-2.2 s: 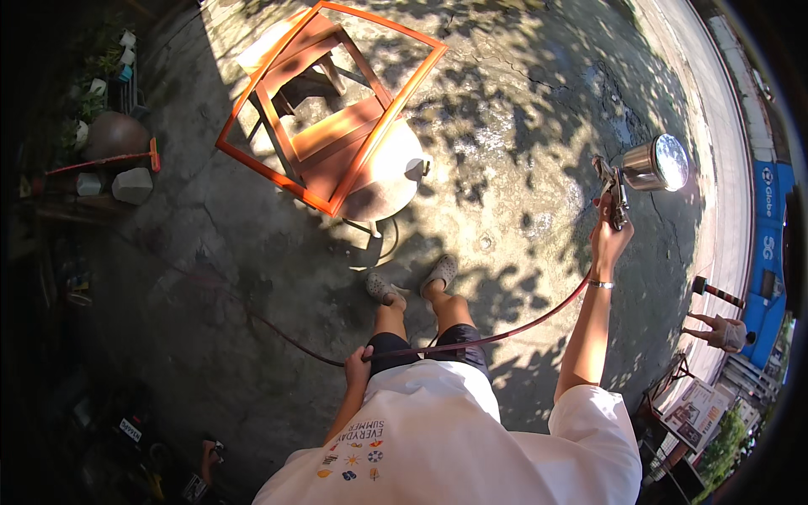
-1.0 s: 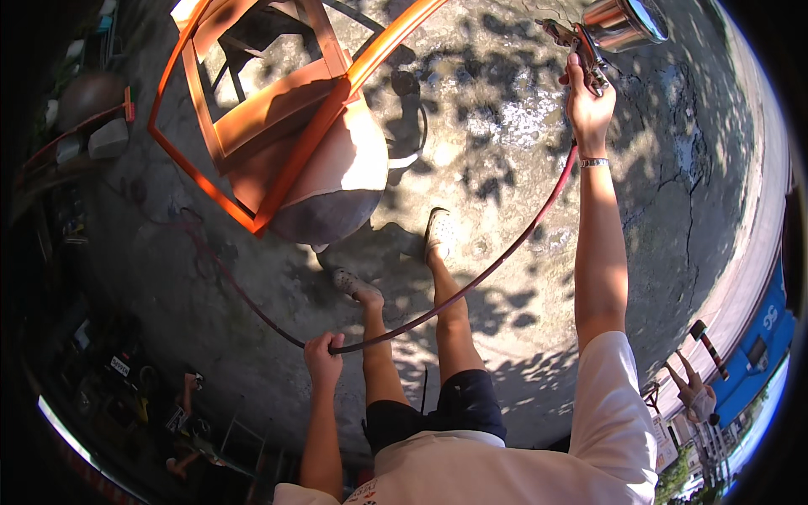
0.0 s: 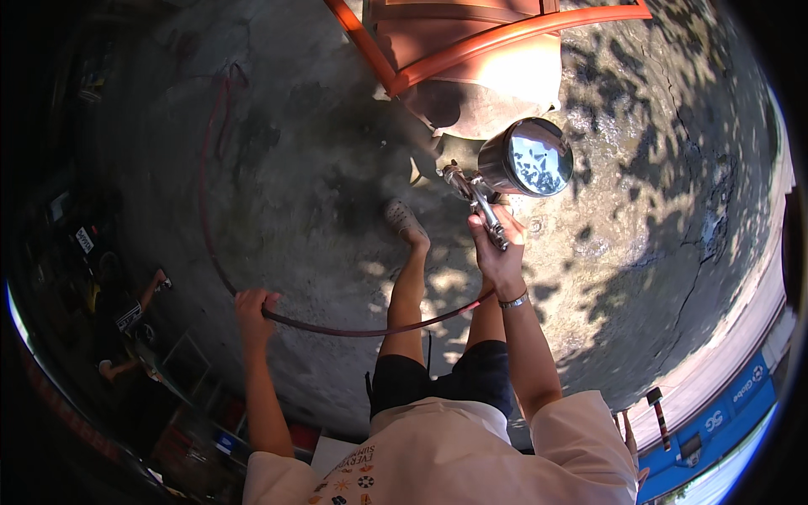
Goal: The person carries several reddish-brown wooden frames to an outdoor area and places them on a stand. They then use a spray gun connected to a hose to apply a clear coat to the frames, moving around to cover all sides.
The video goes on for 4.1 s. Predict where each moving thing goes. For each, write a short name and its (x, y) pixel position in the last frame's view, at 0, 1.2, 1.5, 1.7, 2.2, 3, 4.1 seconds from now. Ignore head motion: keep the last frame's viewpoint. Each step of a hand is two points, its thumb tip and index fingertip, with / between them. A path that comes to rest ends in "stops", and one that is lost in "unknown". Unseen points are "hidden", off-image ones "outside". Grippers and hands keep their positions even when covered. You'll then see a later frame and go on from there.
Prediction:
metal spray gun with cup: (500, 170) (693, 71) (729, 77) (725, 86) (610, 132) (507, 129) hidden
red air hose: (376, 332) (592, 217) (620, 176) (613, 198) (446, 305) (366, 342) (632, 146)
left hand: (280, 293)/(267, 304) (423, 224)/(394, 237) (439, 210)/(414, 222) (427, 212)/(401, 226) (323, 258)/(304, 270) (276, 274)/(265, 285) (393, 187)/(367, 199)
right hand: (470, 219)/(476, 214) (671, 80)/(663, 87) (708, 74)/(701, 79) (704, 86)/(697, 90) (574, 166)/(572, 169) (466, 189)/(477, 195) unknown

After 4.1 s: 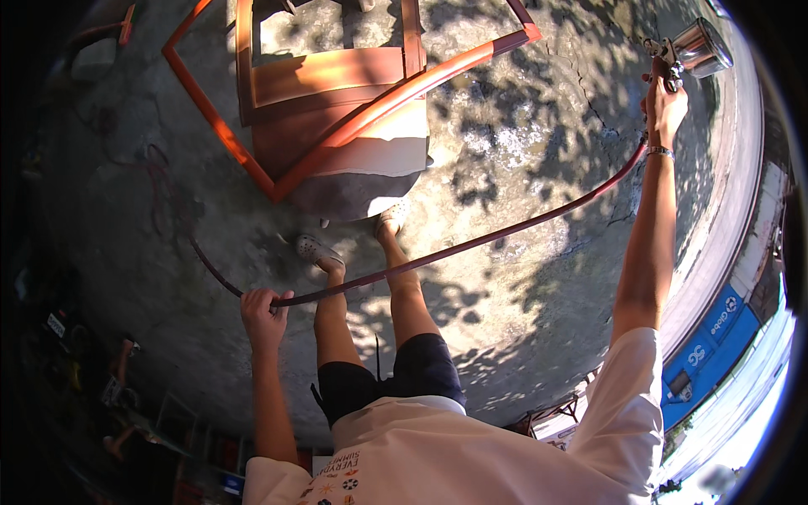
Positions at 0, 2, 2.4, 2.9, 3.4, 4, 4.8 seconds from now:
metal spray gun with cup: (682, 54) (607, 33) (657, 108) (454, 208) (257, 416) (50, 342) outside
red air hose: (470, 245) (420, 286) (413, 238) (292, 361) (255, 387) (198, 401) (110, 197)
left hand: (291, 293)/(276, 305) (219, 288)/(206, 299) (216, 277)/(203, 291) (182, 309)/(173, 319) (217, 371)/(214, 373) (153, 347)/(155, 351) (81, 255)/(83, 265)
right hand: (650, 60)/(647, 78) (579, 54)/(582, 81) (626, 100)/(615, 112) (419, 253)/(421, 254) (253, 438)/(257, 423) (133, 376)/(166, 335) outside

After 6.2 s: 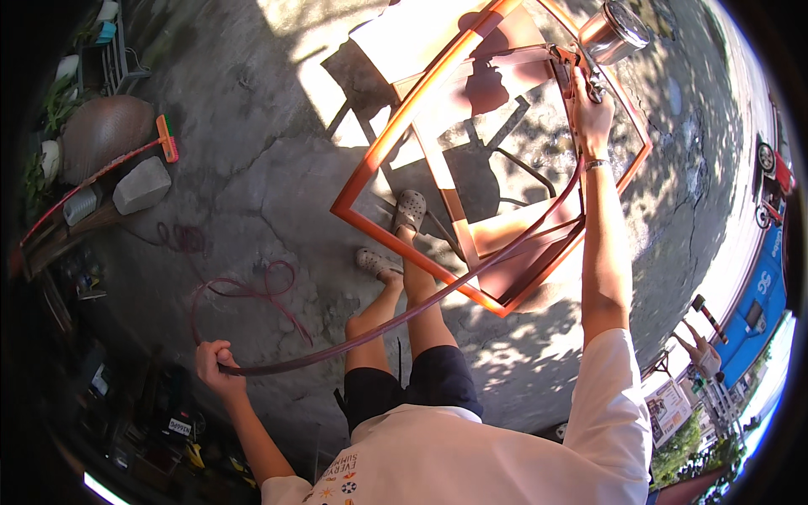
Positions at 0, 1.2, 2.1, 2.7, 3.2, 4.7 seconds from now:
metal spray gun with cup: (598, 45) (438, 273) (555, 16) outside (514, 137) (635, 199)
red air hose: (436, 298) (323, 438) (401, 366) (450, 237) (376, 421) (343, 328)
left hand: (219, 347)/(224, 347) (202, 380)/(209, 371) (215, 364)/(224, 359) (229, 338)/(235, 338) (205, 365)/(216, 360) (189, 277)/(188, 284)
right hand: (572, 71)/(573, 78) (415, 331)/(425, 323) (535, 53)/(549, 74) outside/(628, 20) (496, 202)/(496, 201) (571, 207)/(556, 203)

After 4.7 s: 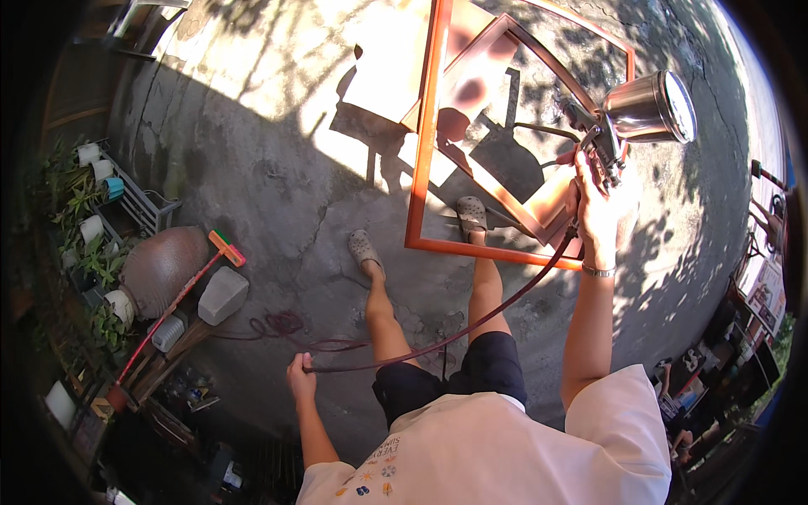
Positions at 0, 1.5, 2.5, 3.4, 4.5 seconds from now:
metal spray gun with cup: (626, 116) (537, 422) (463, 436) (458, 425) (488, 435)
red air hose: (454, 336) (453, 449) (406, 427) (354, 414) (391, 428)
left hand: (306, 354)/(307, 360) (498, 448)/(508, 453) (452, 467)/(467, 466) (446, 470)/(453, 470) (466, 472)/(474, 474)
right hand: (581, 154)/(569, 156) (492, 428)/(500, 424) (436, 453)/(449, 442) (428, 447)/(433, 425) (457, 447)/(459, 435)

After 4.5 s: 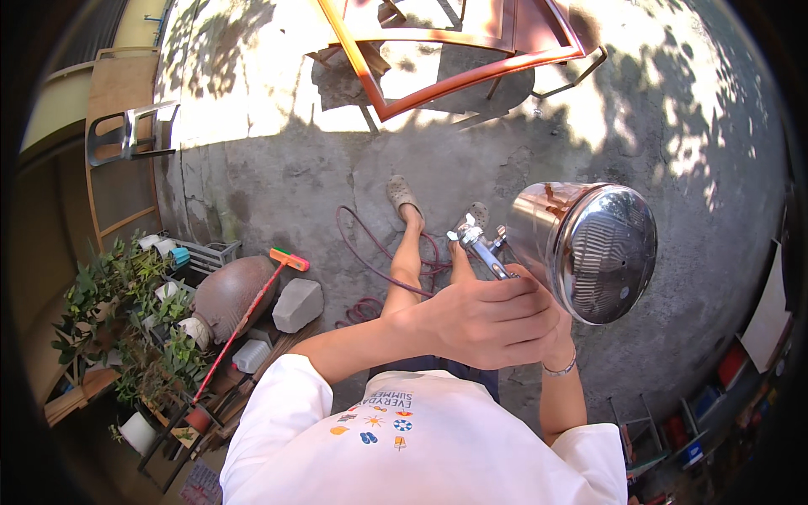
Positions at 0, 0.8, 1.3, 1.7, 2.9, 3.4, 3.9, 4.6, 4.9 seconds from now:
metal spray gun with cup: (540, 242) (542, 251) (534, 256) (677, 202) (510, 151) (636, 108) (635, 115) (409, 169) (493, 105)
red air hose: (372, 269) (369, 280) (364, 282) (519, 309) (378, 295) (482, 243) (481, 252) (344, 306) (367, 291)
left hand: (529, 333)/(542, 327) (525, 338)/(550, 323) (520, 362)/(524, 350) (458, 303)/(446, 308) (294, 250)/(285, 267) (349, 244)/(337, 260) (347, 237)/(333, 256) (275, 235)/(270, 255) (282, 232)/(276, 252)
right hand: (512, 302)/(502, 272) (508, 288)/(499, 277) (503, 295)/(501, 275) (628, 226)/(624, 206) (477, 180)/(481, 189) (609, 115)/(602, 126) (611, 127)/(601, 139) (384, 212)/(395, 212) (464, 138)/(471, 156)

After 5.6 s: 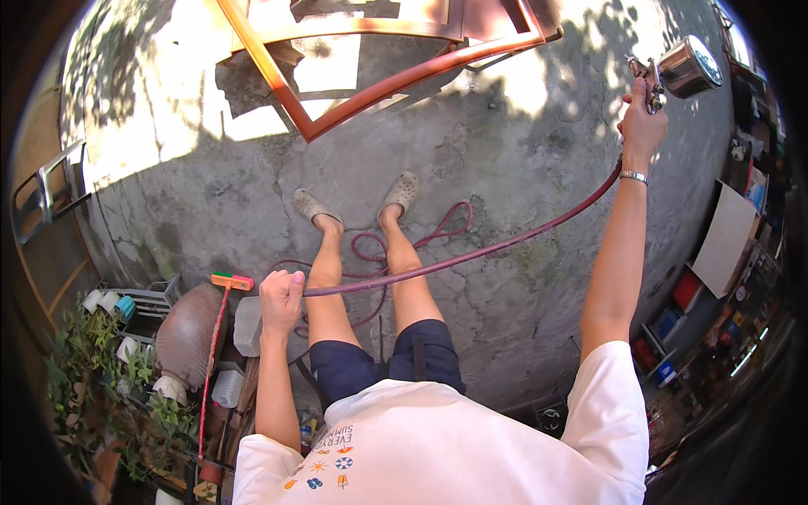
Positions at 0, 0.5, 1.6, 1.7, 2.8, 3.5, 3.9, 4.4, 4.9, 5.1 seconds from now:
metal spray gun with cup: (669, 76) (549, 68) (551, 34) (562, 33) hidden hidden outside outside hidden hidden
red air hose: (480, 252) (379, 331) (357, 324) (363, 318) (68, 114) (110, 23) (89, 63) (122, 9) outside hidden
left hand: (300, 270)/(289, 294) (245, 281)/(241, 302) (213, 261)/(216, 286) (216, 258)/(220, 283) unknown
right hand: (635, 77)/(627, 93) (523, 103)/(521, 133) (520, 65)/(525, 99) (535, 58)/(538, 92) unknown

